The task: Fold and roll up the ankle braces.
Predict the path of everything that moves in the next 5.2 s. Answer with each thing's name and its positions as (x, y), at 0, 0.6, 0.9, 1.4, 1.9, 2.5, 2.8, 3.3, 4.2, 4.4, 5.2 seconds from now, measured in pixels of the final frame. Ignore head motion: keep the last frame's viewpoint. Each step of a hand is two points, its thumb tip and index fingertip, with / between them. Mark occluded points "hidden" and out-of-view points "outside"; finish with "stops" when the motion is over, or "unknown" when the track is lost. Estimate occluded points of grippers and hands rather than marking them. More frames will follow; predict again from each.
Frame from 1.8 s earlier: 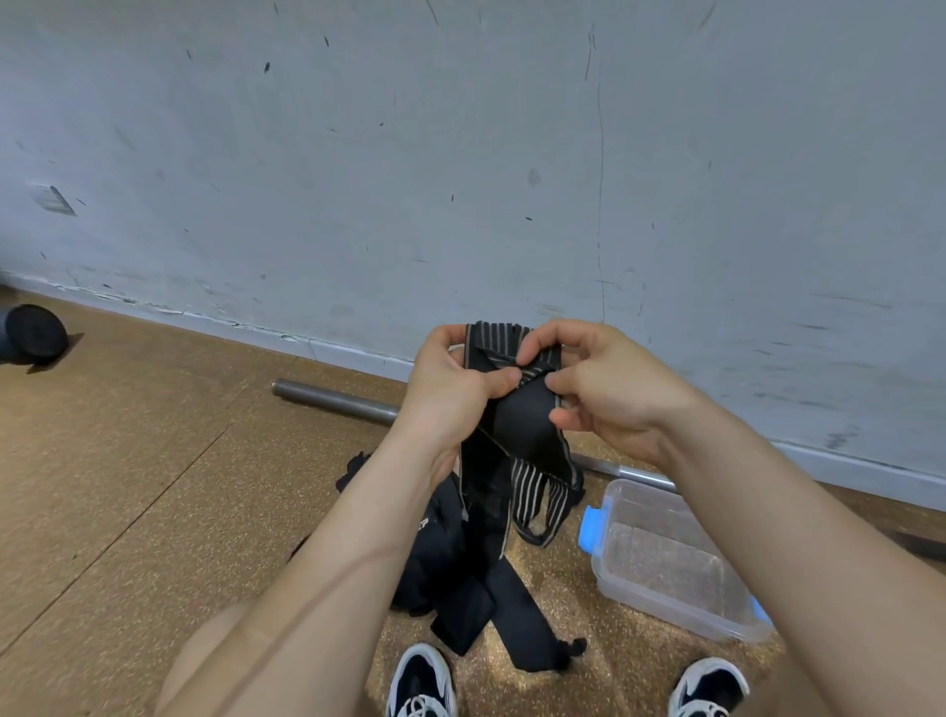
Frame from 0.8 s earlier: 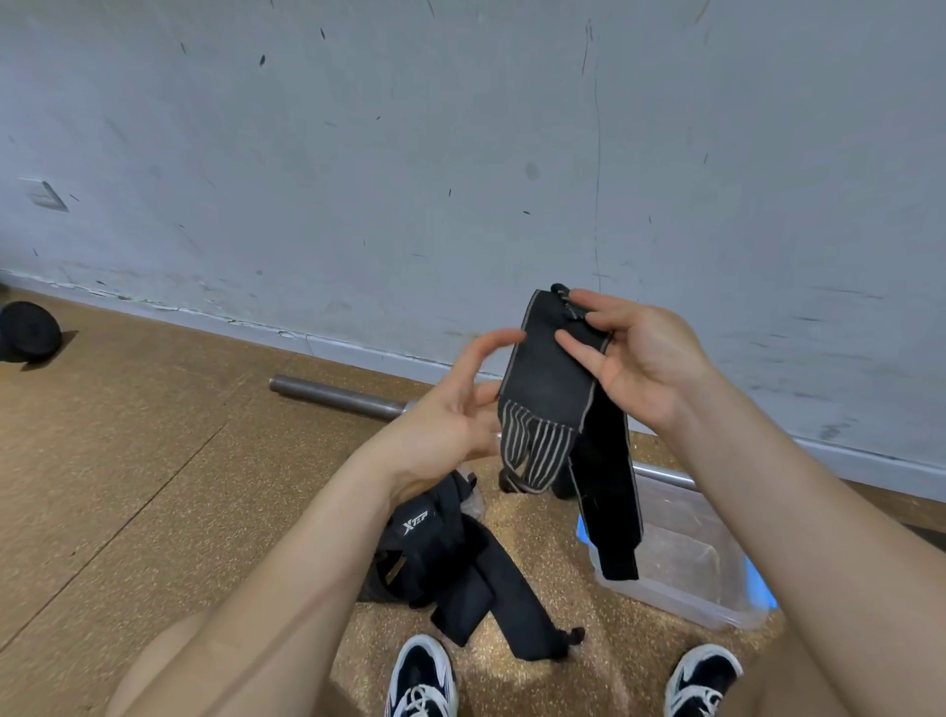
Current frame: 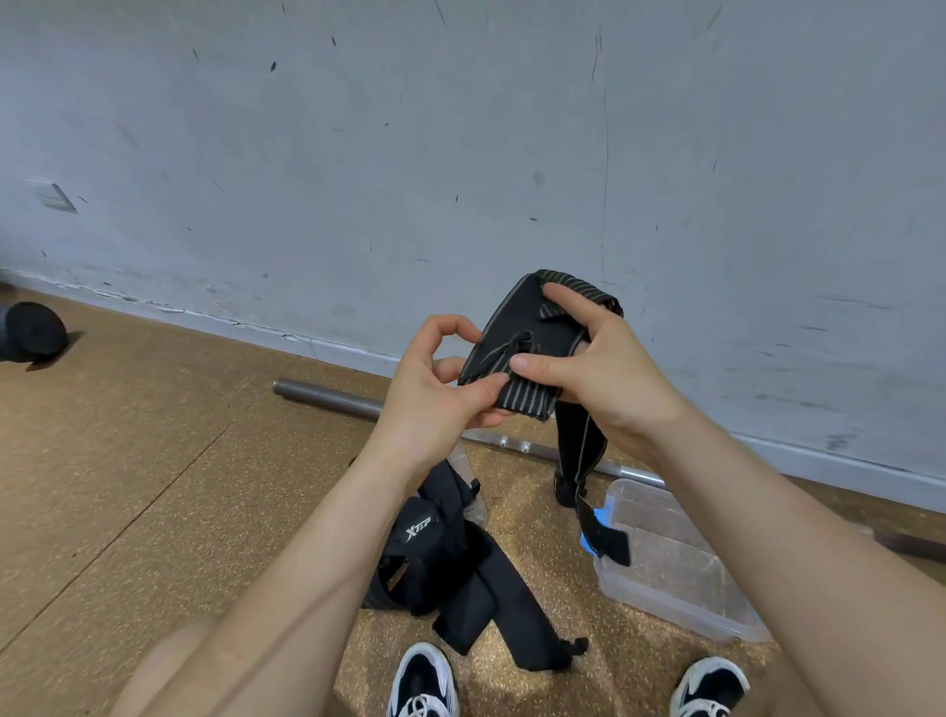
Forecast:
black ankle brace with gray stripes: (532, 340) (521, 373) (528, 385) (529, 349) (537, 362) (522, 371) (530, 377) (526, 355) (524, 376) (518, 375) (504, 369)
left hand: (505, 375)/(482, 343) (515, 408)/(527, 360) (507, 391)/(517, 376) (525, 368)/(509, 364) (514, 380)/(508, 351) (506, 396)/(504, 369) (511, 385)/(506, 371) (504, 377)/(494, 343) (523, 358)/(515, 353) (512, 356)/(488, 349) (501, 344)/(504, 341)
right hand: (503, 366)/(540, 286) (530, 365)/(512, 313) (512, 379)/(525, 303) (518, 371)/(540, 283) (520, 405)/(526, 301) (529, 402)/(503, 322) (520, 367)/(520, 314) (503, 372)/(521, 305) (518, 355)/(508, 312) (512, 354)/(500, 319) (504, 334)/(485, 330)

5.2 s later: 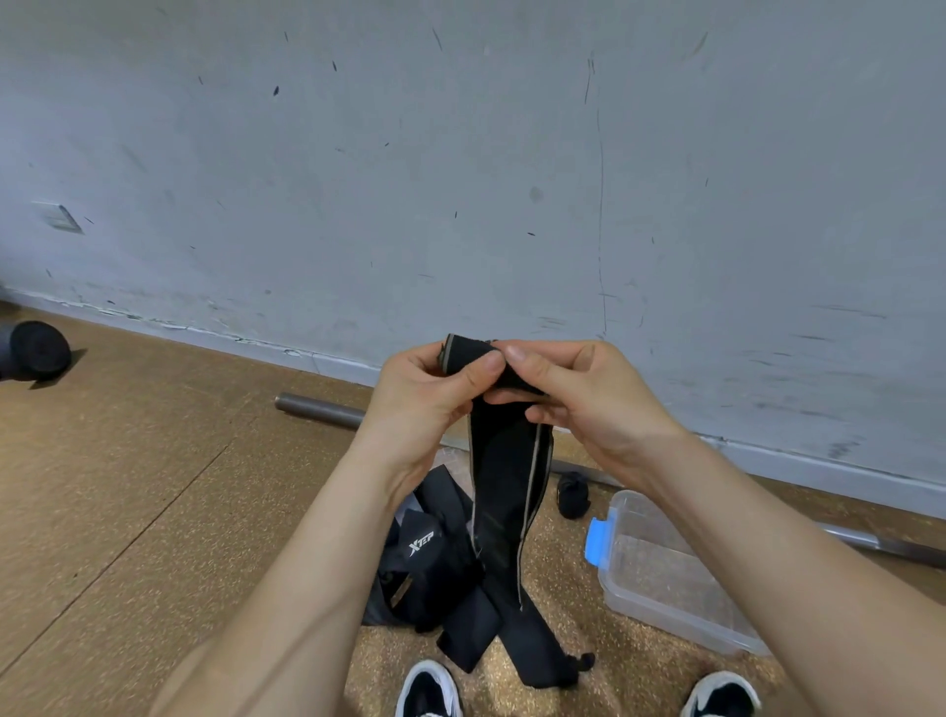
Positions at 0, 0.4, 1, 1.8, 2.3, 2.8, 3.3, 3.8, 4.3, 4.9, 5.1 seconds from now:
black ankle brace with gray stripes: (504, 384) (499, 376) (523, 391) (506, 372) (503, 373) (523, 390) (544, 371) (536, 364) (533, 379) (515, 369) (524, 383)
left hand: (501, 360)/(503, 357) (507, 350)/(481, 339) (508, 361)/(527, 353) (510, 358)/(507, 346) (492, 336)/(495, 366) (512, 347)/(509, 371) (554, 396)/(554, 344) (523, 350)/(525, 354) (513, 344)/(500, 377) (483, 346)/(505, 333) (488, 363)/(516, 355)
right hand: (504, 350)/(485, 347) (501, 358)/(482, 348) (533, 353)/(517, 357) (508, 356)/(493, 345) (496, 352)/(497, 360) (515, 362)/(493, 352) (547, 335)/(528, 328) (526, 324)/(505, 359) (516, 342)/(511, 345) (485, 365)/(491, 303) (494, 370)/(497, 306)

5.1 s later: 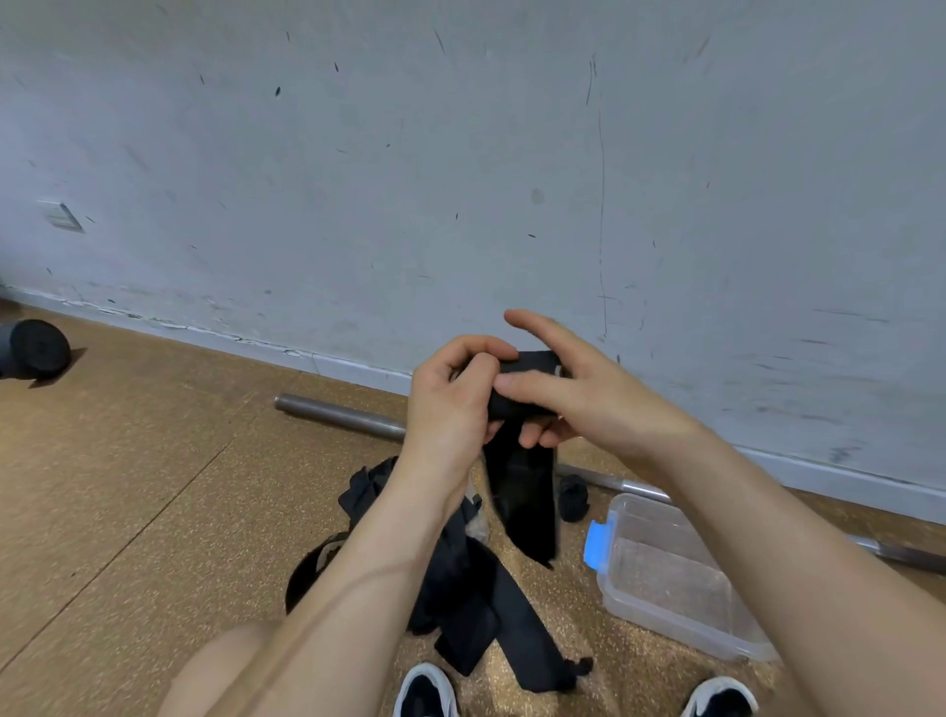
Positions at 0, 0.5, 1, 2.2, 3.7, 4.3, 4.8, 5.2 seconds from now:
black ankle brace with gray stripes: (523, 386) (525, 382) (530, 350) (545, 387) (537, 383) stops
left hand: (488, 365)/(515, 358) (492, 368)/(514, 347) (496, 359)/(504, 333) (517, 334)/(518, 317) (531, 339)/(516, 305) (521, 338)/(523, 330) (526, 333)/(520, 331) (525, 341)/(517, 331)
right hand: (493, 372)/(497, 308) (496, 363)/(530, 301) (518, 340)/(511, 349) (535, 376)/(530, 334) (529, 336)/(527, 329) (540, 326)/(528, 321) (530, 326)/(523, 335) (535, 325)/(508, 353)

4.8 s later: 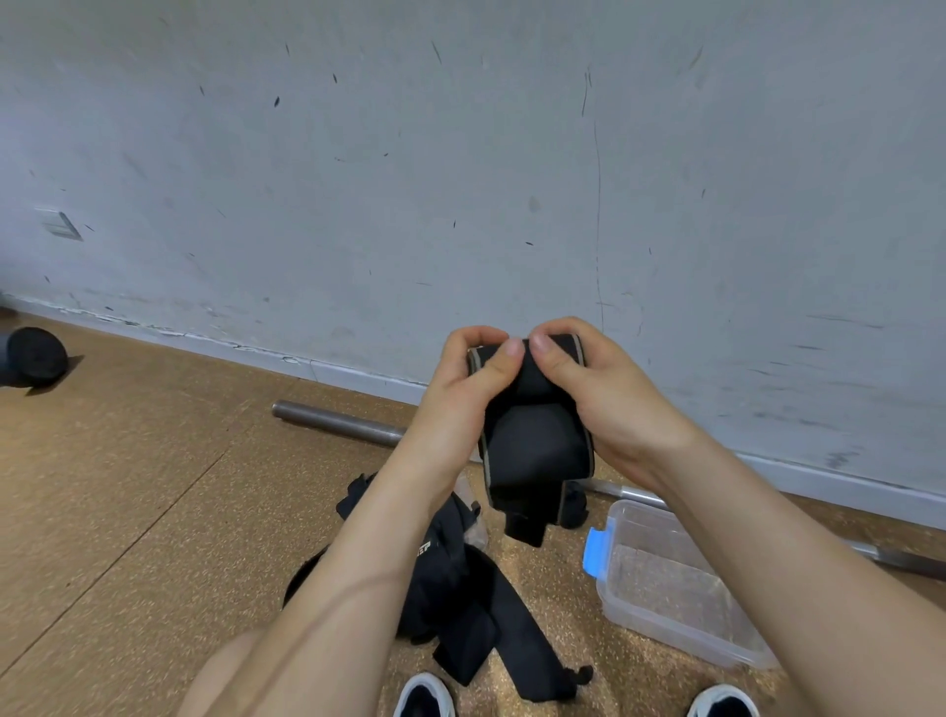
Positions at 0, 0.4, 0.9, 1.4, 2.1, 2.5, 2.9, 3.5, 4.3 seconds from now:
black ankle brace with gray stripes: (529, 390) (527, 391) (539, 400) (557, 385) (603, 338) (566, 378) (563, 395) (559, 392) (528, 393)
left hand: (523, 341)/(518, 338) (522, 349)/(515, 339) (550, 435)/(555, 349) (520, 429)/(517, 418) (488, 452)/(498, 444) (501, 461)/(479, 365) (567, 447)/(545, 393) (541, 404)/(554, 404) (514, 363)/(509, 349)
right hand: (528, 334)/(520, 343) (533, 333)/(505, 360) (541, 450)/(510, 385) (560, 411)/(545, 376) (612, 350)/(611, 311) (574, 405)/(558, 374) (571, 420)/(550, 381) (548, 392)/(534, 341) (513, 361)/(524, 344)

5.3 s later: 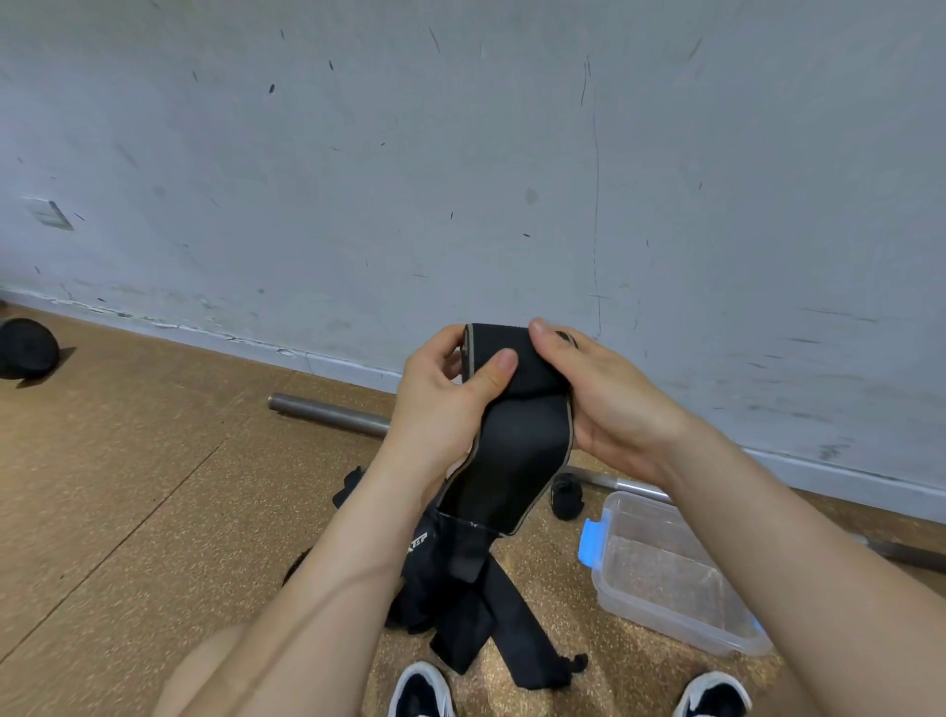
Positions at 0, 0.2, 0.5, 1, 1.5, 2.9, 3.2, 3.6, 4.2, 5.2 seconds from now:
black ankle brace with gray stripes: (520, 380) (524, 384) (515, 383) (519, 385) (536, 353) (504, 371) (529, 381) (547, 384) (536, 387) (516, 376)
left hand: (507, 352)/(504, 335) (514, 368)/(508, 333) (509, 333)/(511, 339) (515, 367)/(509, 333) (535, 379)/(483, 324) (474, 370)/(500, 340) (491, 368)/(521, 344) (535, 384)/(557, 359) (522, 436)/(554, 430) (516, 373)/(523, 342)
right hand: (522, 324)/(502, 343) (524, 340)/(517, 335) (513, 343)/(512, 337) (520, 342)/(512, 348) (536, 342)/(552, 301) (522, 399)/(522, 366) (531, 325)/(491, 360) (527, 345)/(506, 351) (531, 376)/(525, 343) (513, 403)/(505, 325)

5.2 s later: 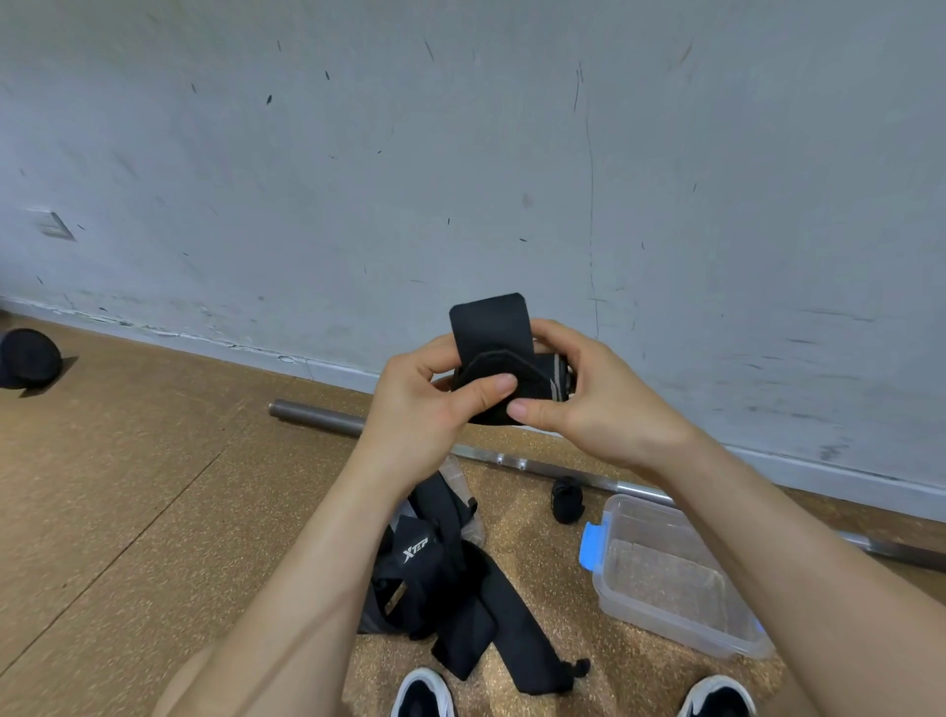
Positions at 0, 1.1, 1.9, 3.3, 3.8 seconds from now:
black ankle brace with gray stripes: (510, 381) (476, 390) (482, 371) (501, 401) (599, 407)
left hand: (510, 378)/(516, 347) (489, 373)/(489, 364) (503, 340)/(485, 334) (476, 373)/(496, 367) (588, 346)/(594, 374)
right hand: (508, 408)/(499, 331) (487, 400)/(475, 369) (494, 375)/(489, 337) (525, 325)/(498, 370) (614, 319)/(565, 349)

